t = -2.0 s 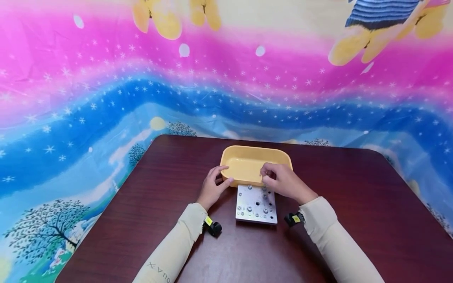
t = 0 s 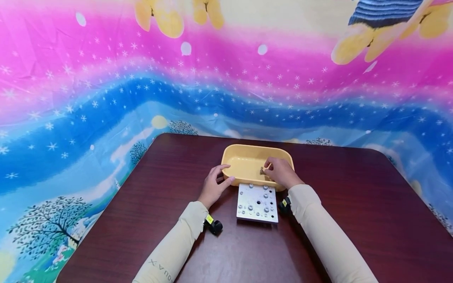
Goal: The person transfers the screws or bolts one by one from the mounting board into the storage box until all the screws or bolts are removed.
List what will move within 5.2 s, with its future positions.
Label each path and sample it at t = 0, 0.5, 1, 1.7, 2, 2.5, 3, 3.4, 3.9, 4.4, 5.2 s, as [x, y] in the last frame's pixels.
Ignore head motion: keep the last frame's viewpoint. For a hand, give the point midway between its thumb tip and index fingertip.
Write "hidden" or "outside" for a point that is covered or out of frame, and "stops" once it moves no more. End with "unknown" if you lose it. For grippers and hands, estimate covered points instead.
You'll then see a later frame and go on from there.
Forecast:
small metal screw: [265, 174] [264, 178] [272, 180] stops
right hand: [267, 170] [267, 170] [268, 169] [266, 167] [265, 178] [269, 198] [264, 211] [262, 215] stops

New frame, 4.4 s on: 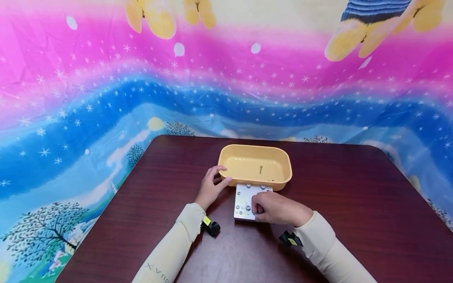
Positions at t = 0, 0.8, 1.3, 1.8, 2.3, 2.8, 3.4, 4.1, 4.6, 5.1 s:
small metal screw: [256, 214] [255, 214] [255, 213] [254, 212] [254, 212] [254, 211] [252, 206] [259, 186] [262, 175] [264, 170]
right hand: [259, 216] [259, 214] [259, 213] [259, 213] [258, 214] [257, 213] [254, 203] [260, 183] [265, 173] [267, 168]

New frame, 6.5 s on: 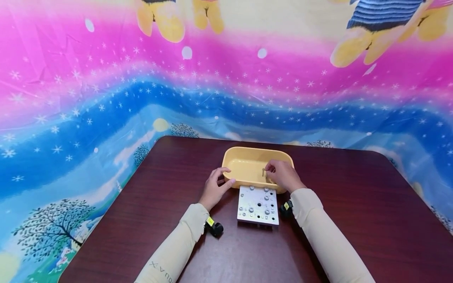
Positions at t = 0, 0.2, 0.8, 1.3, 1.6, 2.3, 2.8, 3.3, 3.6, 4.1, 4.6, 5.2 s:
small metal screw: [266, 175] [266, 175] [266, 175] [266, 176] [266, 176] [267, 176] [267, 177] [269, 176] hidden hidden hidden [281, 183]
right hand: [269, 172] [268, 173] [268, 173] [268, 173] [268, 173] [268, 172] [268, 172] [269, 168] [271, 165] [265, 170] [259, 182] [249, 205]

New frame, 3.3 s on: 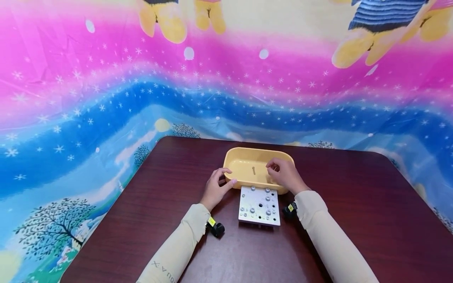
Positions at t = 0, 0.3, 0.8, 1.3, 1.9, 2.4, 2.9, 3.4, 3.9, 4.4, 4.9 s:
small metal screw: [270, 176] hidden hidden hidden [282, 184] stops
right hand: [270, 169] [272, 165] [266, 170] [260, 183] [250, 205] [249, 213] stops

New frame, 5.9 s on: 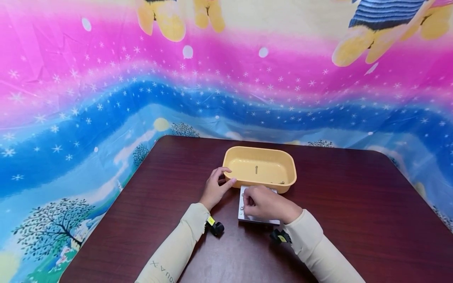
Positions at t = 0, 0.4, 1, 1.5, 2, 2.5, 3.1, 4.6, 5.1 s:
small metal screw: [245, 210] [245, 208] [246, 204] [247, 193] [258, 183] [272, 173] [273, 175] [275, 174] [281, 173]
right hand: [250, 209] [248, 206] [248, 200] [250, 190] [259, 182] [273, 171] stops

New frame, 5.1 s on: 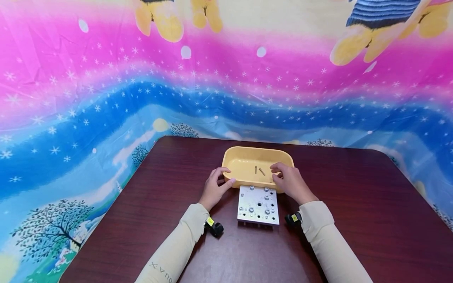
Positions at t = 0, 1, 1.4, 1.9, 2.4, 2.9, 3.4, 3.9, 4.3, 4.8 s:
right hand: [274, 172] [267, 174] [261, 183] [248, 197] [244, 208] stops

